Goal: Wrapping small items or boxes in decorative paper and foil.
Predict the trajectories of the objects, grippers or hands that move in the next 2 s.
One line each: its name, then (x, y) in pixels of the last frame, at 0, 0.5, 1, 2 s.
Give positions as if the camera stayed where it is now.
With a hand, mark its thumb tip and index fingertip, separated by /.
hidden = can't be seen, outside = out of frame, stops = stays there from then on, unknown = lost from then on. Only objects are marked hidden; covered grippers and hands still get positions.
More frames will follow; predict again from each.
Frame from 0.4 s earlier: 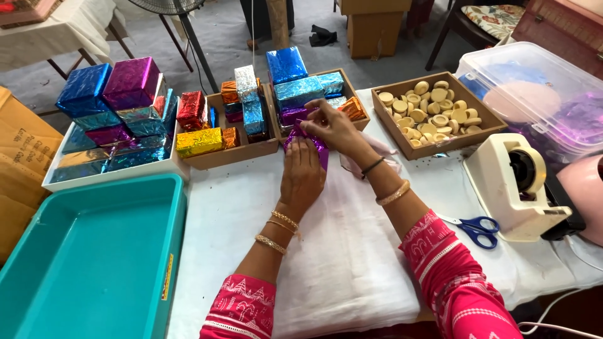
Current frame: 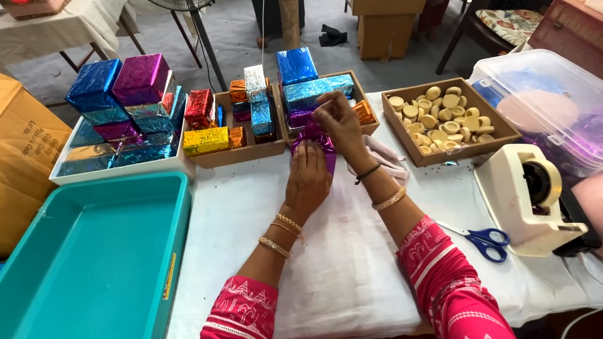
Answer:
left hand: (325, 167)/(314, 141) (324, 167)/(315, 141) (326, 165)/(319, 146) (307, 136)/(303, 132)
right hand: (316, 112)/(320, 102) (320, 107)/(324, 95) (314, 138)/(321, 115) (315, 137)/(312, 129)

